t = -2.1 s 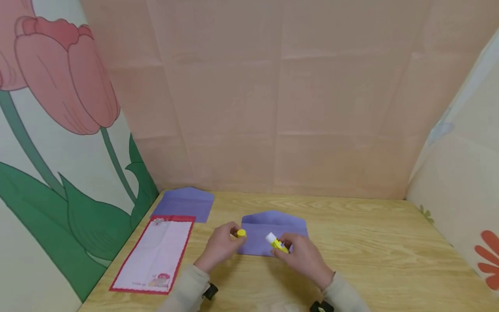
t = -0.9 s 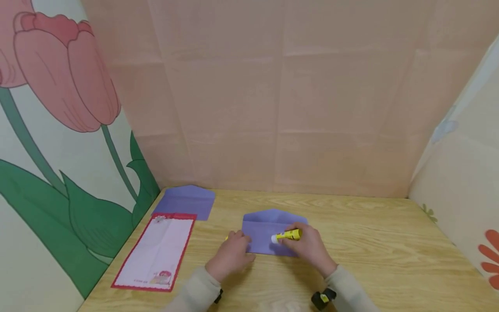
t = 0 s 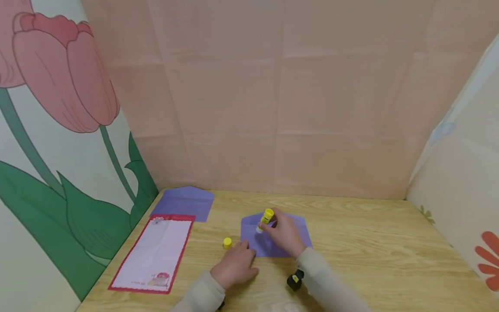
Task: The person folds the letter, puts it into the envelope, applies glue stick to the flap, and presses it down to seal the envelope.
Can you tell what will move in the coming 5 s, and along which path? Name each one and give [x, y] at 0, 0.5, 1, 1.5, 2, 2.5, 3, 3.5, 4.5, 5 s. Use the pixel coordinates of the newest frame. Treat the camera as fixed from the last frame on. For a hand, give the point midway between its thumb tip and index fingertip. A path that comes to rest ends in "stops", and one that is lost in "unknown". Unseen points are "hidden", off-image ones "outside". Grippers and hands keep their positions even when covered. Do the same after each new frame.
yellow glue stick: [265, 220] [251, 217] [245, 218] [252, 222] [267, 223] [281, 223] [293, 222] [306, 220] [311, 215] [307, 221]
left hand: [264, 266] [262, 267] [262, 266] [262, 266] [262, 265] [262, 265] [262, 265] [261, 265] [253, 241] [241, 242]
right hand: [271, 222] [257, 219] [251, 222] [258, 226] [273, 226] [287, 226] [300, 223] [311, 220] [319, 215] [316, 227]

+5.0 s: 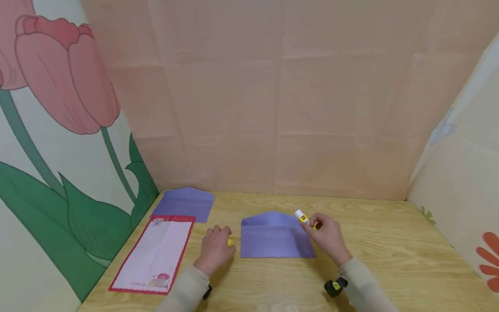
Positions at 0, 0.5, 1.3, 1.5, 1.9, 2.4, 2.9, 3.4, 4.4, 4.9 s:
yellow glue stick: [307, 222] [304, 225] [287, 234] [283, 238] [278, 242] [278, 245] [277, 245] [275, 244] [308, 234] [322, 230]
yellow glue stick cap: [230, 242] [229, 242] [245, 238] [249, 236] [258, 236] [261, 237] [264, 238] [264, 237] [305, 220] [323, 218]
left hand: [241, 243] [237, 245] [254, 239] [258, 238] [266, 236] [269, 237] [272, 237] [273, 238] [255, 235] [259, 234]
right hand: [316, 227] [313, 231] [293, 236] [289, 239] [282, 244] [280, 248] [279, 248] [278, 247] [315, 228] [331, 226]

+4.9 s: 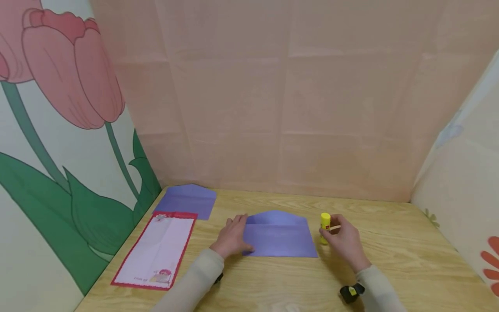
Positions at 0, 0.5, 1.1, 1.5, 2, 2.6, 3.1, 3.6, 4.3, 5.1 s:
yellow glue stick cap: [325, 218] [334, 220] stops
left hand: [260, 232] [261, 232] [262, 233] [263, 238] [262, 242] [263, 242] [275, 246] [267, 243] [276, 247] [264, 243]
right hand: [333, 226] [341, 227] [344, 226] [347, 219] [308, 231] [293, 243] [277, 244] [291, 244] [294, 244] [302, 243]

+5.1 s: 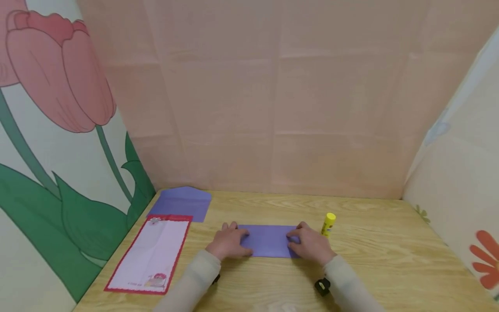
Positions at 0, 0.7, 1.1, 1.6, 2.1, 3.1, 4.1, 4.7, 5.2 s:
purple envelope: [272, 241] [272, 241] [274, 242] [272, 238] [270, 226] [268, 214] stops
left hand: [260, 244] [255, 248] [257, 262] [257, 261] [258, 247] [257, 231] [242, 238] [183, 239] [152, 252]
right hand: [297, 242] [308, 245] [311, 256] [309, 254] [307, 243] [300, 227] [303, 242] [305, 247] [307, 248]

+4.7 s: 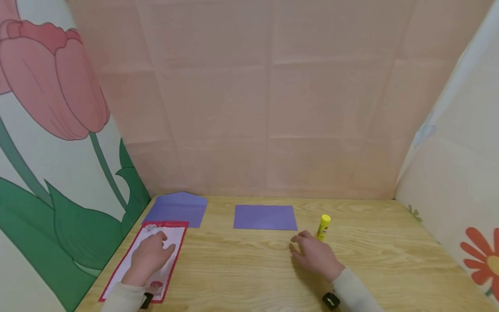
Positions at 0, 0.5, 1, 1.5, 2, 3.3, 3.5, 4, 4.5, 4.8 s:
red-bordered letter paper: [147, 261] [147, 261] [148, 261] [151, 260] hidden [212, 250] [222, 249] [247, 260] [254, 270] [256, 269]
left hand: [179, 245] [147, 259] [143, 261] [143, 262] unknown
right hand: [302, 249] [303, 250] [303, 251] [303, 251] [303, 251] [297, 249] [294, 249] [289, 242] [285, 246] [286, 250]

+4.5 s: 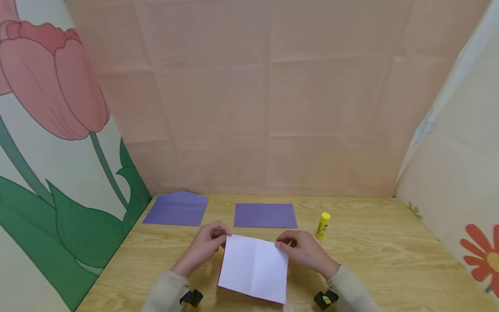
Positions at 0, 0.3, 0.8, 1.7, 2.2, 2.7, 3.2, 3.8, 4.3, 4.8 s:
left hand: [237, 237] [241, 236] [245, 239] [251, 242] [249, 241] [244, 238] [245, 237] [249, 236] [254, 237] [256, 237]
right hand: [285, 244] [286, 248] [285, 247] [286, 243] [286, 241] [292, 239] [288, 238] [275, 240] [272, 249] [273, 249]

